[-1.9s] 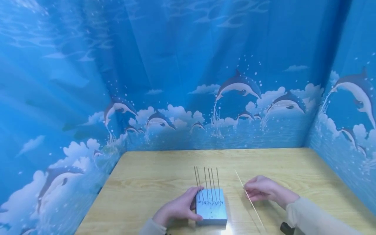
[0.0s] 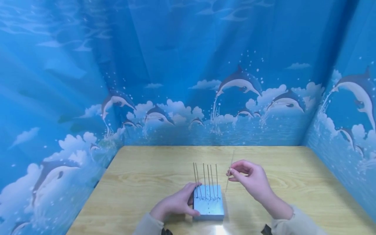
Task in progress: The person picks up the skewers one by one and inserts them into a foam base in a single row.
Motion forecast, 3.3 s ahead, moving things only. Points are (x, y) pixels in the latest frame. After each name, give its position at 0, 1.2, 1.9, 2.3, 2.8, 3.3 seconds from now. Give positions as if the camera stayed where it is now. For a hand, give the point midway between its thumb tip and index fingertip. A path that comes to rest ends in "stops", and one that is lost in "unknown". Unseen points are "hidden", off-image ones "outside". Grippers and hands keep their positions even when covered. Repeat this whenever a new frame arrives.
thin wooden skewer: (230, 172) (222, 178) (220, 182) stops
right hand: (229, 170) (222, 177) (219, 181) stops

